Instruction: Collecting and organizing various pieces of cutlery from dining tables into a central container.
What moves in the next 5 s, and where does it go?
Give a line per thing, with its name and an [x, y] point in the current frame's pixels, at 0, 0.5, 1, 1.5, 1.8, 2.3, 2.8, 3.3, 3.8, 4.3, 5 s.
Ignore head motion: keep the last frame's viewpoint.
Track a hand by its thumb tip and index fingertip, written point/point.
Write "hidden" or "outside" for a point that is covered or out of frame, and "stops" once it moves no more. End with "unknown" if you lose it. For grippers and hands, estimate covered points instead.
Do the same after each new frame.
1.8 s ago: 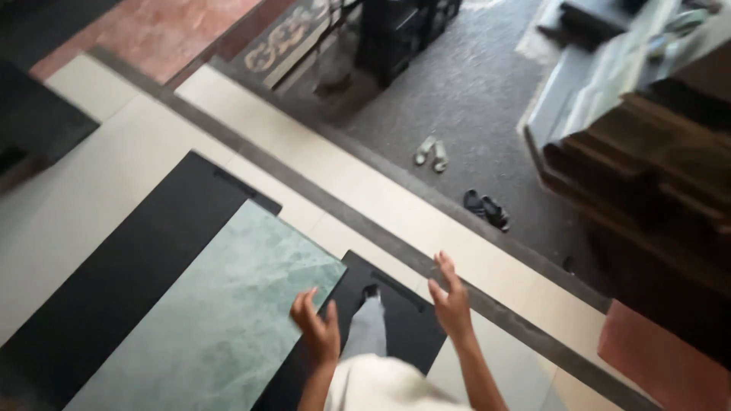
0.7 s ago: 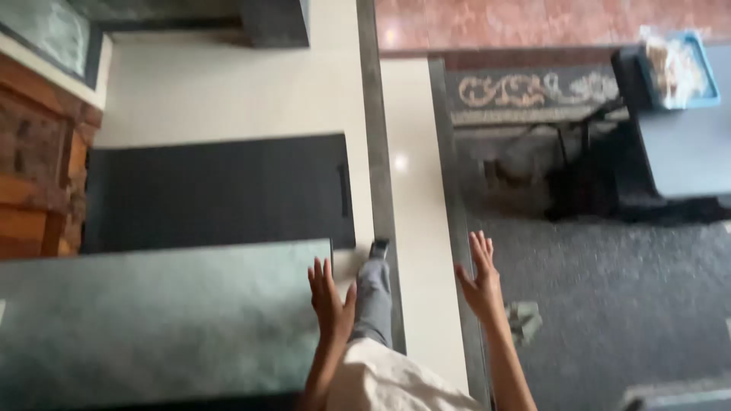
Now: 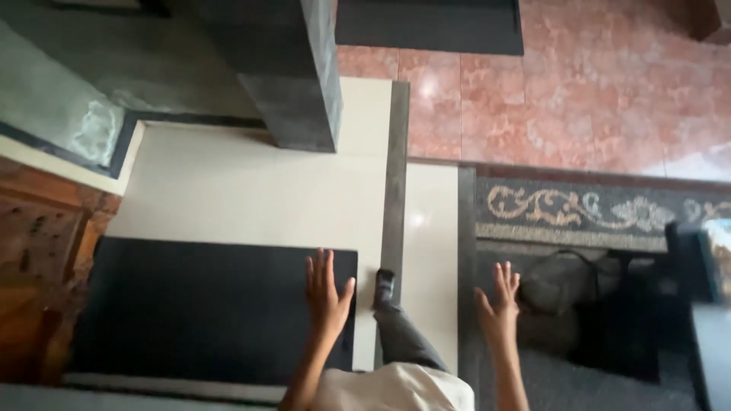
left hand: [352, 281]/[329, 254] [347, 115]/[328, 93] outside outside outside outside outside outside outside outside outside
right hand: [476, 291]/[497, 265] [440, 52]/[455, 23] outside outside outside outside outside outside outside outside outside

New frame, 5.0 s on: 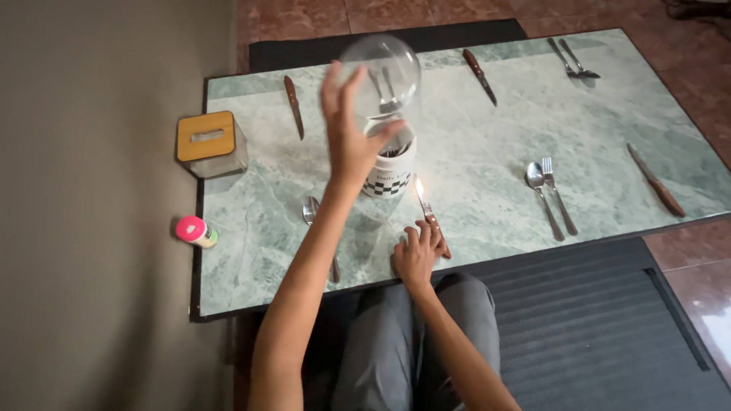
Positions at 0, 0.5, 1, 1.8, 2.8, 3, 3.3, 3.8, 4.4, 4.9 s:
clear plastic dome lid: [379, 78] [386, 234] [490, 180] [486, 172] stops
wooden-handled knife: [431, 219] [431, 219] [431, 219] [433, 220] [385, 129] [384, 139] hidden hidden hidden hidden
wooden-handled knife: [294, 106] [294, 106] [294, 106] [293, 93] [324, 151] [326, 117] [373, 91] [441, 76] [376, 132] [371, 131]
left hand: [408, 132]/[367, 75] [407, 272]/[368, 230] [373, 247]/[364, 228] [309, 125]/[296, 104] [329, 157]/[323, 148] [329, 136]/[324, 116] [375, 119]/[366, 82] [378, 140]/[388, 122] [382, 161]/[377, 148] [364, 148]/[353, 127]
right hand: [402, 242]/[406, 229] [425, 269]/[459, 228] [463, 209]/[530, 188] [449, 250]/[456, 245] [394, 104]/[400, 107] [379, 116]/[383, 115] [387, 107]/[385, 98] [443, 74]/[442, 58] [376, 133]/[369, 120] [466, 93]/[463, 89]

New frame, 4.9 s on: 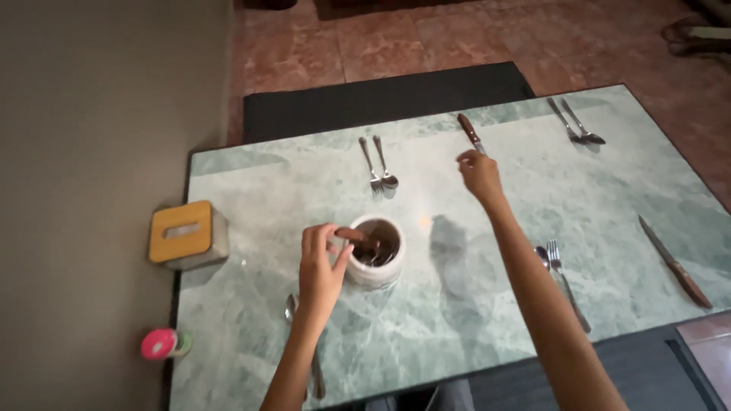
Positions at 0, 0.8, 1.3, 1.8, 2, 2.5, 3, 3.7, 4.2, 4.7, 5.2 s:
wooden-handled knife: [472, 135] [452, 145] [387, 205] [365, 251] hidden hidden hidden hidden hidden hidden hidden
wooden-handled knife: [674, 263] [674, 263] [674, 263] [674, 263] [674, 263] [666, 263] [594, 185] [371, 233] [368, 231] [379, 229] [376, 224]
left hand: [351, 248]/[337, 227] [376, 258]/[366, 243] [355, 245]/[348, 238] [350, 239]/[348, 230] [354, 255]/[354, 243] [366, 294]/[350, 254] [344, 322]/[332, 298] [348, 349]/[342, 331] [347, 281]/[338, 263] [369, 230]/[367, 209] [362, 232]/[349, 227]
right hand: [463, 163]/[460, 158] [458, 142]/[466, 142] [399, 207]/[402, 196] [371, 233]/[361, 215] [503, 242]/[496, 220] [674, 297]/[693, 280] [647, 211]/[647, 208] [369, 219]/[371, 213] [359, 213]/[361, 206] [381, 227]/[372, 211] [378, 218]/[378, 204]

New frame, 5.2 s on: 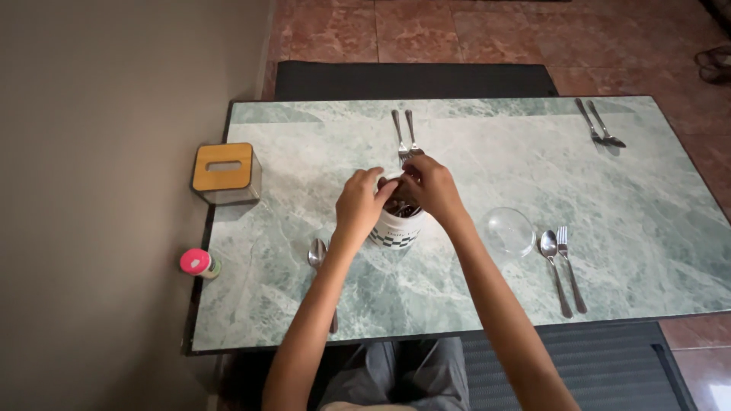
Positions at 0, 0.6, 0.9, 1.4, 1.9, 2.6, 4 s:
metal spoon and fork pair: [323, 274] [317, 277] [322, 274] [331, 276] [389, 283] [399, 173] [394, 196]
left hand: [392, 187]/[380, 181] [318, 285]/[306, 280] [320, 277]/[314, 279] [331, 284]/[326, 284] [390, 304]/[379, 302] [374, 307]/[365, 296] [374, 314]/[368, 305]
right hand: [407, 177]/[409, 165] [420, 239]/[414, 234] [391, 282]/[386, 278] [380, 298]/[376, 293] [404, 267]/[400, 262] [416, 144]/[412, 139] [402, 196]/[400, 181]

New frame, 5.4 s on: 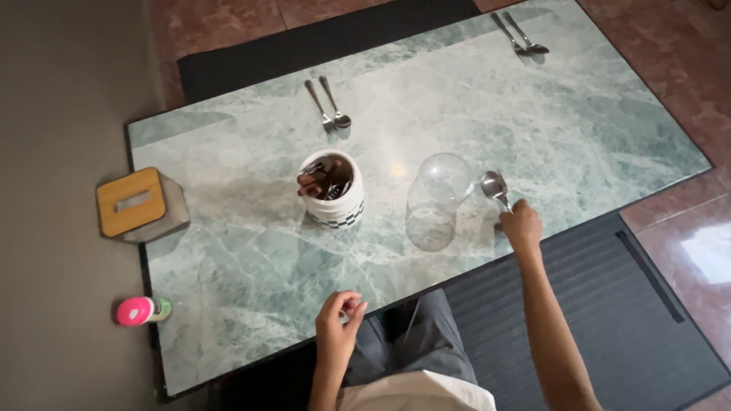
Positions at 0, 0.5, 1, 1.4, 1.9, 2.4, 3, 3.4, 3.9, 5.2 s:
metal spoon and fork pair: [503, 200] [383, 176] [333, 130] [330, 142] [332, 157] hidden hidden hidden hidden hidden
metal fork: [319, 107] [319, 107] [319, 107] [319, 107] [319, 107] [319, 107] [310, 107] [315, 109] [335, 128] [319, 169]
metal spoon: [335, 103] [335, 103] [335, 103] [335, 103] [335, 103] [329, 97] [343, 102] [317, 58] [325, 116] [318, 175]
left hand: [364, 304]/[356, 296] [369, 180]/[346, 135] [322, 100]/[331, 87] [329, 121]/[334, 112] [325, 154]/[333, 151] [312, 130]/[311, 120] [325, 136]/[330, 133] [321, 83]/[315, 69] [348, 95]/[335, 64] [322, 168]/[310, 151]
right hand: [508, 214]/[516, 210] [408, 191]/[410, 182] [338, 137]/[343, 127] [333, 150]/[336, 141] [360, 102]/[357, 99] [344, 126]/[351, 116] [377, 125]/[381, 118] [364, 67]/[366, 55] [363, 66]/[348, 53] [314, 136]/[299, 145]

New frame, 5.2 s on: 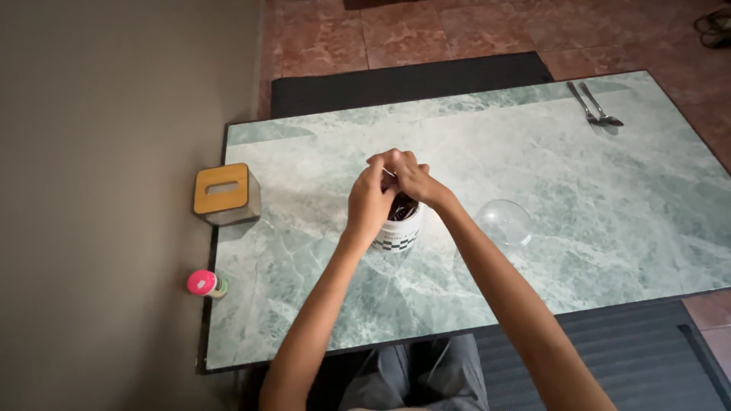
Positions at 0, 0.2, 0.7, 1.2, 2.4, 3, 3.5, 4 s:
metal spoon: [397, 183] [397, 187] [399, 185] [398, 167] [393, 181] hidden hidden hidden
metal spoon and fork pair: [594, 105] [594, 105] [594, 105] [594, 105] [594, 105] [594, 105] [599, 108] [580, 142]
left hand: [395, 182]/[388, 165] [393, 184]/[384, 165] [399, 182]/[385, 169] [406, 152]/[391, 146] [381, 188]/[377, 184] [343, 238]/[337, 225] unknown
right hand: [393, 153]/[376, 161] [384, 164]/[372, 158] [403, 196]/[396, 175] [405, 162]/[401, 147] [393, 184]/[390, 176] [554, 144]/[559, 134] [602, 143]/[601, 133] [582, 159]/[578, 151]

